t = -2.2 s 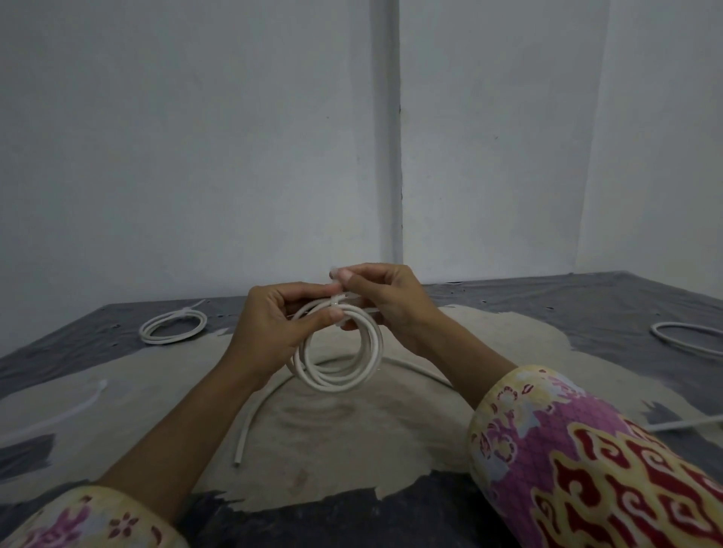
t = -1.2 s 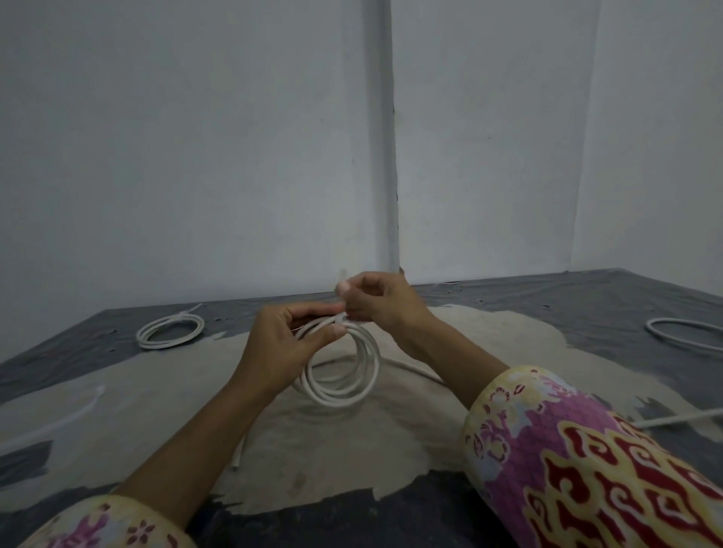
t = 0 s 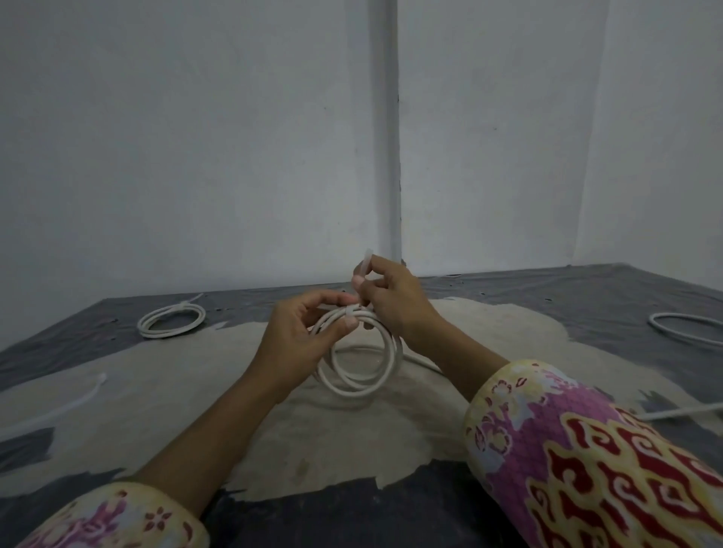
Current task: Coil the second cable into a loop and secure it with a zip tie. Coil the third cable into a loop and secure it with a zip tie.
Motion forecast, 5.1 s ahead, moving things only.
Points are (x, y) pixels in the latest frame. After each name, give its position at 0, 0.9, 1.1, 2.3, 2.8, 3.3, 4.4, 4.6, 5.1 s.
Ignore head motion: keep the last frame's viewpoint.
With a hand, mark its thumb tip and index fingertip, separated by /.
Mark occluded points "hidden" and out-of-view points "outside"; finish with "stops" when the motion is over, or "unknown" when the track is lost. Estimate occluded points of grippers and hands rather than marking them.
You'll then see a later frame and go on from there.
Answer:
white cable: (356, 350) (348, 348) (347, 349) (286, 295) (257, 299) (277, 306) stops
white cable: (419, 362) (419, 362) (419, 362) (419, 362) (419, 362) (315, 347) (370, 312) (334, 351) (335, 351)
white zip tie: (363, 278) (358, 278) (359, 280) (307, 269) (277, 285) (277, 291) hidden hidden hidden
left hand: (358, 321)/(358, 303) (352, 310)/(357, 300) (357, 314)/(359, 302) (259, 294)/(277, 307) (275, 343)/(278, 350) (286, 347)/(279, 360) (261, 265)/(278, 284) (289, 261)/(308, 270) (264, 273)/(265, 277)
right hand: (354, 273)/(353, 284) (346, 290)/(353, 296) (348, 288)/(353, 297) (325, 266)/(327, 288) (292, 282)/(299, 302) (308, 297)/(315, 308) (388, 331)/(391, 320) (340, 349)/(342, 339) (351, 352)/(349, 352)

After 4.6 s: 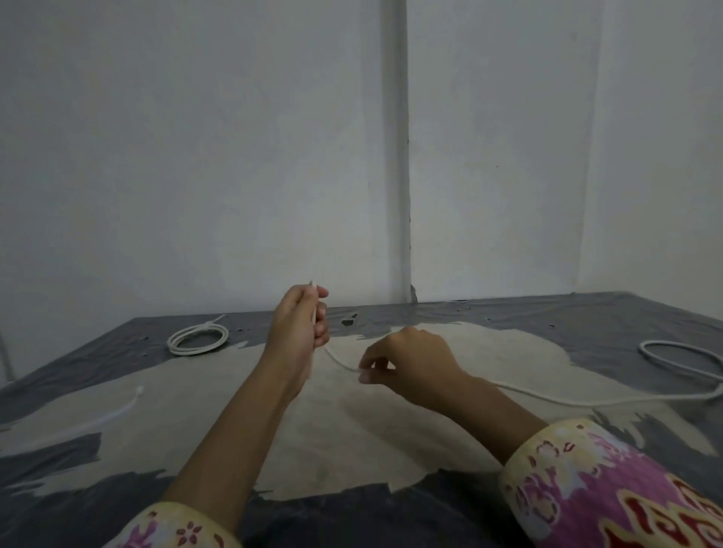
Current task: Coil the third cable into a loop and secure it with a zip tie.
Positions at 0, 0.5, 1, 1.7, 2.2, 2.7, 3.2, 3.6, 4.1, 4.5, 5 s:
white cable: (352, 368) (354, 367) (379, 311) (344, 338) (334, 315) (366, 326) (361, 329) (372, 330) (367, 337) (391, 300) (391, 316)
left hand: (311, 288)/(328, 297) (289, 298)/(289, 302) (355, 345)/(369, 344) (313, 299)/(332, 287) (291, 273)/(306, 268) (352, 312)/(362, 337) (339, 279)/(350, 314) (350, 300)/(358, 321) (349, 289)/(350, 299) (339, 316)/(351, 333) (372, 347)/(377, 345)
right hand: (355, 368)/(357, 359) (366, 370)/(364, 370) (394, 289)/(402, 307) (358, 360)/(368, 377) (352, 333)/(358, 348) (359, 325)/(379, 299) (372, 290)/(374, 317) (383, 279)/(376, 303) (371, 289)/(363, 304) (416, 264)/(402, 279) (424, 281)/(409, 292)

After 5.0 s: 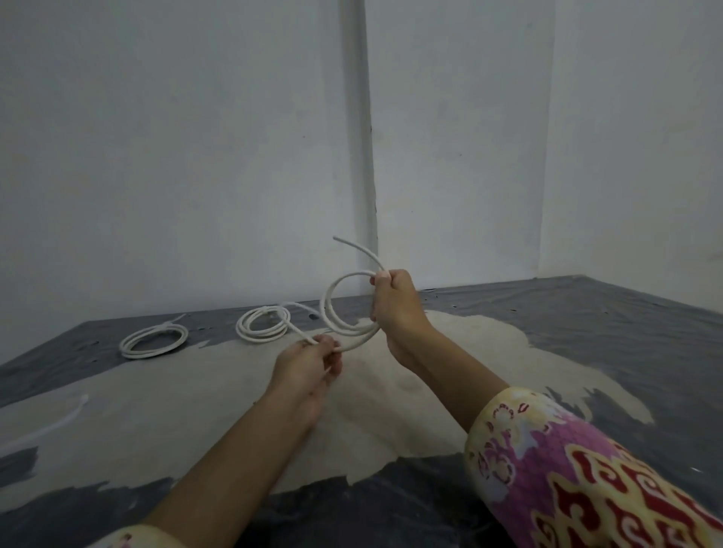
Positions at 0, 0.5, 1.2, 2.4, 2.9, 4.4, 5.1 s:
white cable: (350, 306) (339, 334) (349, 329) (326, 317) (331, 319) (350, 273) (329, 319)
left hand: (333, 339)/(338, 337) (300, 332)/(326, 317) (319, 330)/(339, 300) (300, 297)/(313, 305) (305, 292)/(315, 300) (304, 287)/(315, 316) (304, 335)/(306, 314)
right hand: (384, 270)/(370, 281) (354, 322)/(348, 328) (350, 315)/(367, 265) (350, 276)/(341, 293) (358, 288)/(335, 293) (378, 251)/(365, 260) (360, 286)/(346, 304)

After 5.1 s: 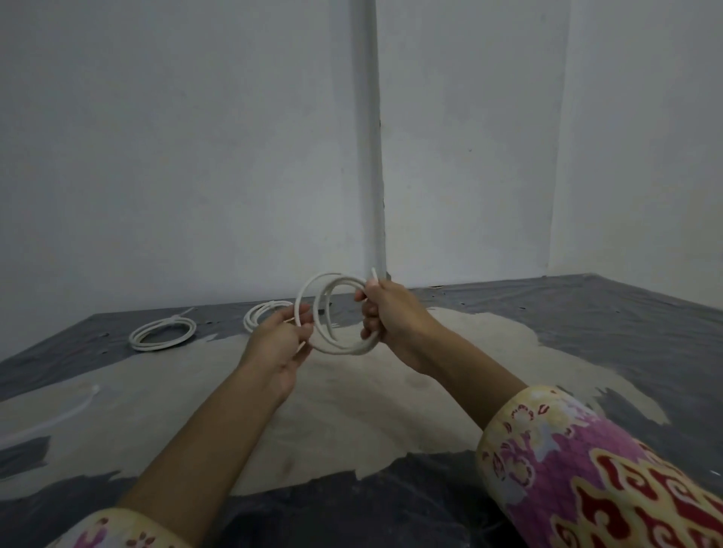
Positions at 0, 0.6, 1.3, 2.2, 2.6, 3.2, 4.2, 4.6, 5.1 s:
white cable: (338, 314) (346, 319) (339, 312) (338, 299) (341, 316) (343, 330) (352, 341) (341, 332) (334, 348)
left hand: (313, 330)/(315, 308) (291, 300)/(296, 303) (346, 272)/(321, 230) (293, 317)/(301, 303) (293, 282)/(307, 268) (318, 303)/(334, 278) (339, 316)/(339, 290) (323, 307)/(330, 302) (324, 311)/(324, 323)
right hand: (370, 281)/(355, 299) (363, 298)/(356, 321) (339, 268)/(309, 278) (363, 275)/(363, 282) (361, 290)/(359, 299) (357, 287)/(330, 309) (354, 299)/(341, 307) (353, 284)/(338, 300) (346, 282)/(342, 315)

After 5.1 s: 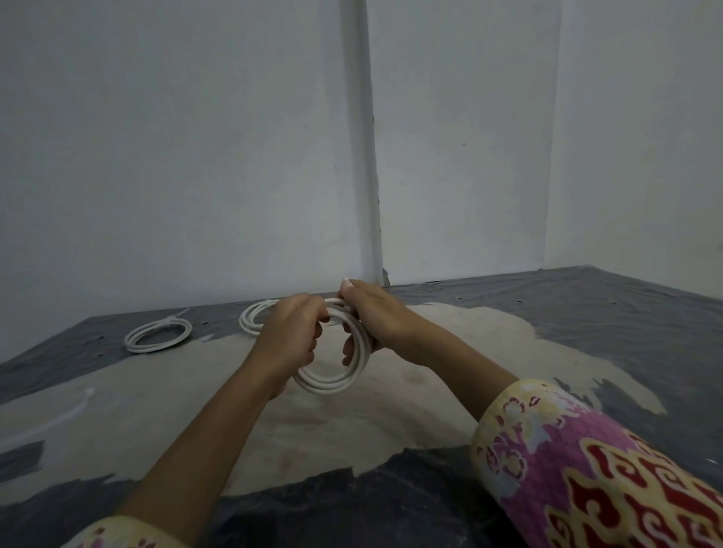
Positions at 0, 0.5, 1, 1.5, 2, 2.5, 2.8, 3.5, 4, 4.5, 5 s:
white cable: (330, 346) (328, 344) (318, 342) (274, 351) (178, 397) (220, 379) (285, 357) (299, 352) (298, 353) (279, 360) (267, 366)
white zip tie: (49, 424) (49, 424) (49, 424) (49, 424) outside (145, 364) (244, 312) (266, 303) (220, 293) (264, 318) (259, 323)
left hand: (319, 309)/(319, 320) (328, 291)/(324, 307) (310, 285)/(314, 288) (255, 293)/(268, 302) (51, 414)/(63, 402) (146, 366)/(151, 367) (240, 311)/(238, 314) (256, 309)/(261, 299) (235, 295)/(216, 291) (269, 306)/(258, 291) (273, 314)/(273, 309)
right hand: (340, 278)/(337, 312) (333, 293)/(329, 299) (330, 290)/(334, 283) (273, 309)/(279, 319) (182, 351)/(195, 368) (218, 334)/(230, 350) (281, 313)/(287, 328) (295, 304)/(303, 316) (293, 309)/(302, 325) (274, 324)/(268, 320) (267, 327)/(256, 316)

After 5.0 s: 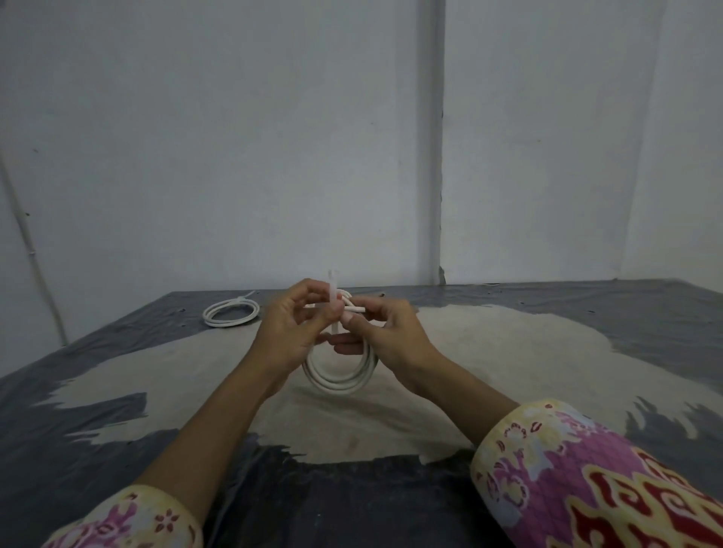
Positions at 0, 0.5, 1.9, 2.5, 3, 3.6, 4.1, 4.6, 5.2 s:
white cable: (339, 349) (343, 352) (352, 365) (326, 370) (323, 378) (348, 370) (341, 371) stops
white zip tie: (333, 308) (339, 318) (353, 301) (348, 315) (354, 317) (363, 304) (359, 313) stops
left hand: (349, 301)/(348, 296) (347, 303)/(343, 301) (357, 316)/(357, 306) (329, 313)/(335, 313) (340, 319)/(345, 326) (357, 316)/(363, 312) (358, 329)/(357, 306) (354, 322)/(353, 305) (360, 320)/(355, 310)
right hand: (340, 313)/(329, 301) (360, 297)/(337, 315) (359, 292)/(357, 289) (345, 302)/(348, 300) (349, 309)/(340, 282) (365, 297)/(359, 286) (361, 303)/(356, 295) (359, 302)/(353, 297) (364, 297)/(368, 299)

